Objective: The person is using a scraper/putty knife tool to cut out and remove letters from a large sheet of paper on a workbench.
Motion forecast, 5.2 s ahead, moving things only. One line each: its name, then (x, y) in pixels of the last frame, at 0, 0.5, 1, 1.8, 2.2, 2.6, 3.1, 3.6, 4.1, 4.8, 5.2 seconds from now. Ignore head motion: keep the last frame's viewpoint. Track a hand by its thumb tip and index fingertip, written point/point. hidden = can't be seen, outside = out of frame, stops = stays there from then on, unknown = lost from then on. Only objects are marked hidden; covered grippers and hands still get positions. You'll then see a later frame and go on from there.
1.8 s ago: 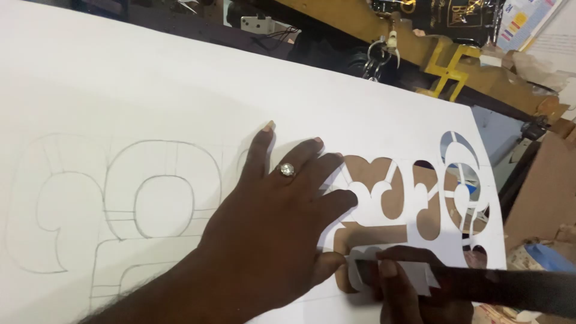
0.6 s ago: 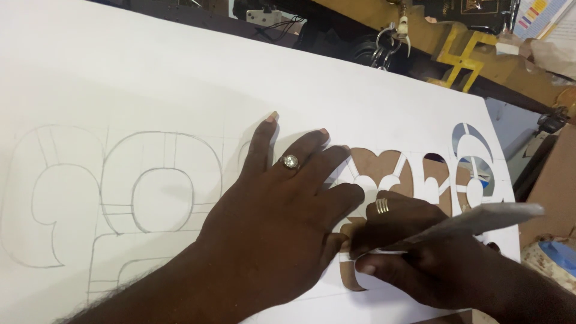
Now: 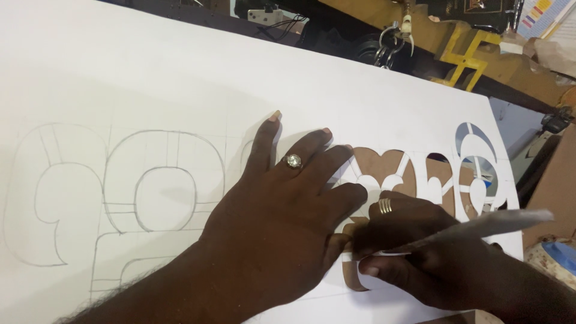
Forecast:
long flat metal cutting blade with taped grip: (456, 233) (458, 232) (469, 244) (477, 206) (482, 301) (466, 298) (481, 202) (461, 169) (459, 153) (449, 146) (449, 145)
large white paper sheet with stencil letters: (220, 163) (219, 162) (218, 162) (216, 161) (220, 163) (219, 165) (209, 156) (208, 158) stops
left hand: (349, 242)/(356, 195) (348, 241)/(353, 193) (351, 240)/(353, 191) (345, 249)/(351, 196) (366, 261)/(350, 169) (354, 247)/(339, 171) (348, 263)/(335, 196) (344, 263)/(328, 212) (346, 266)/(327, 213) stops
right hand: (363, 272)/(355, 254) (362, 269)/(354, 253) (368, 274)/(353, 250) (396, 254)/(370, 236) (410, 275)/(410, 263) (415, 270)/(419, 257) (396, 191)/(388, 189) (370, 179)/(366, 178) (369, 185)/(373, 165) (361, 174)/(361, 178) (363, 173)/(363, 181)

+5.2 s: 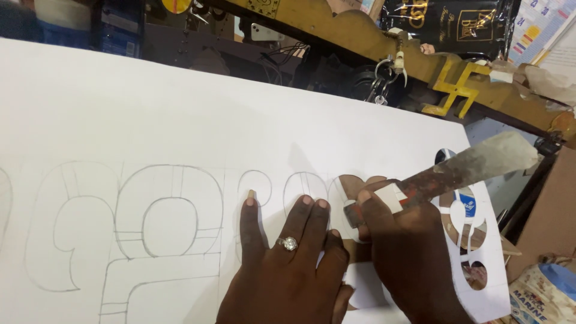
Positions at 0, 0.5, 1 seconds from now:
right hand: (364, 203)/(364, 209) (368, 222)/(362, 202) (361, 212)/(365, 230)

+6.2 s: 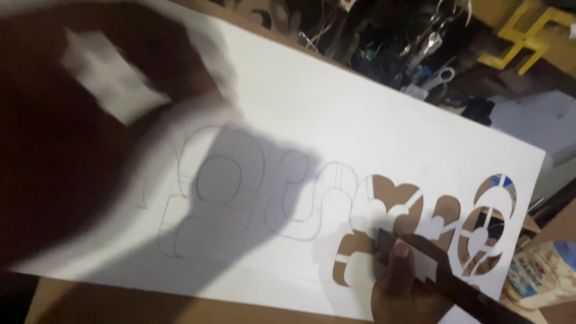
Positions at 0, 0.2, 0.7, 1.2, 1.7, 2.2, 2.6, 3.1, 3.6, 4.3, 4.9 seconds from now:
long flat metal cutting blade with taped grip: (455, 288) (438, 280) (438, 206) (432, 196) (431, 182) (437, 201) (442, 206) (443, 194) (448, 196) (458, 226) (456, 183)
large white paper sheet with stencil letters: (256, 167) (243, 155) (236, 157) (237, 157) (236, 156) (237, 154) (239, 155) (241, 155) (239, 155) (241, 143) (247, 138)
left hand: outside/(298, 287) (286, 266)/(291, 226) (296, 273)/(300, 225) (296, 272)/(299, 227) (296, 272)/(298, 226) (299, 273)/(301, 226) (299, 274)/(301, 225) (298, 268)/(300, 230) (299, 275)/(302, 228) (291, 277)/(302, 219) (295, 280)/(310, 218)
right hand: (403, 242)/(405, 236) (401, 235)/(405, 233) (361, 185)/(359, 184) (359, 173)/(357, 178) (356, 173)/(354, 177) (359, 194)/(359, 197) (370, 189)/(370, 192) (372, 176)/(369, 181) (368, 193)/(365, 198) (368, 245)/(375, 225) (378, 188)/(377, 186)

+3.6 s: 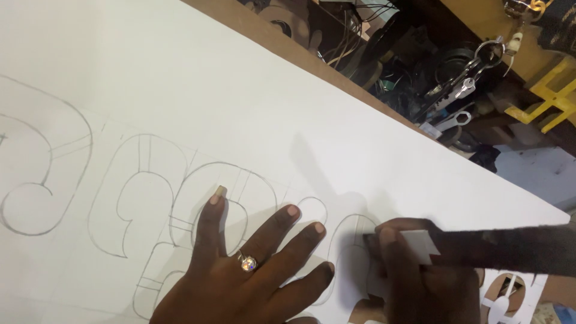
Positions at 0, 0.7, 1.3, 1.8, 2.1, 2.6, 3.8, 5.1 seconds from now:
long flat metal cutting blade with taped grip: (475, 249) (492, 287) (488, 238) (489, 233) (494, 217) (493, 214) (501, 232) (494, 260)
large white paper sheet with stencil letters: (261, 184) (267, 174) (276, 170) (276, 167) (276, 166) (276, 164) (274, 163) (269, 164)
left hand: outside/(322, 273) outside/(327, 264) outside/(336, 266) outside/(338, 265) outside/(338, 261) outside/(336, 260) outside/(335, 256) outside/(329, 254)
right hand: (388, 235)/(382, 239) (389, 296)/(395, 273) (401, 232)/(398, 229) (385, 229)/(389, 232) (383, 233)/(384, 235) (393, 230)/(393, 231) (395, 235)/(395, 239) (397, 246)/(388, 254)

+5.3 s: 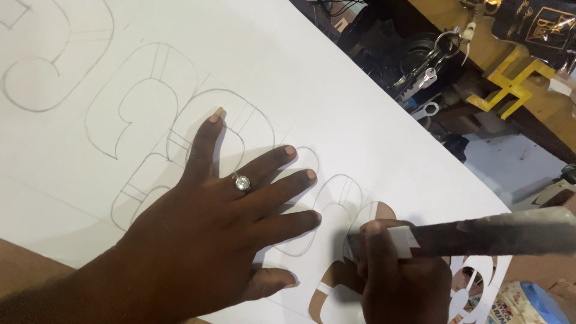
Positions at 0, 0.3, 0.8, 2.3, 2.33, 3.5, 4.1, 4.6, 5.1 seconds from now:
long flat metal cutting blade with taped grip: (464, 238) (462, 240) (460, 241) (475, 162) (475, 155) (470, 138) (473, 150) (472, 166) (477, 179)
left hand: (288, 289)/(311, 219) (289, 290)/(311, 220) (287, 290)/(311, 222) (320, 286)/(334, 213) (319, 285)/(333, 213) (318, 281)/(334, 210) stops
right hand: (373, 222)/(367, 238) (372, 232)/(366, 240) (366, 237)/(366, 241) (371, 182)/(369, 185) (371, 178)/(366, 184) (369, 170)/(369, 186) (375, 183)/(379, 208) (380, 184)/(377, 226) (382, 184)/(374, 206)

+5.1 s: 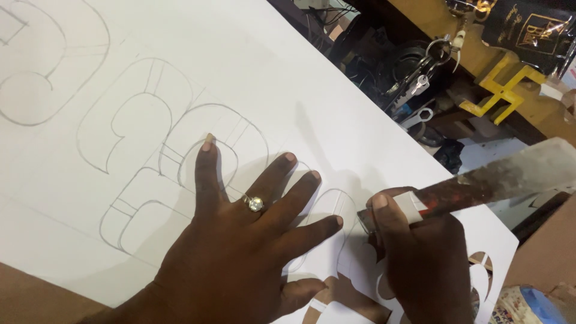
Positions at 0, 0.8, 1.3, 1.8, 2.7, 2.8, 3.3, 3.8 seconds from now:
long flat metal cutting blade with taped grip: (470, 187) (464, 213) (494, 290) outside (464, 286) (464, 288) (461, 294) (459, 310)
large white paper sheet with stencil letters: (255, 145) (254, 142) (236, 229) (251, 231) (256, 225) stops
left hand: (324, 291)/(332, 222) (321, 289)/(330, 223) (292, 282)/(304, 267) (302, 302)/(317, 261) (307, 296)/(317, 260) stops
right hand: (380, 194)/(373, 215) (378, 216)/(373, 228) (425, 236)/(413, 235) (378, 268)/(370, 265) (377, 250)/(364, 256) (376, 254)/(363, 257) (368, 263)/(363, 260) (360, 275)/(362, 265)

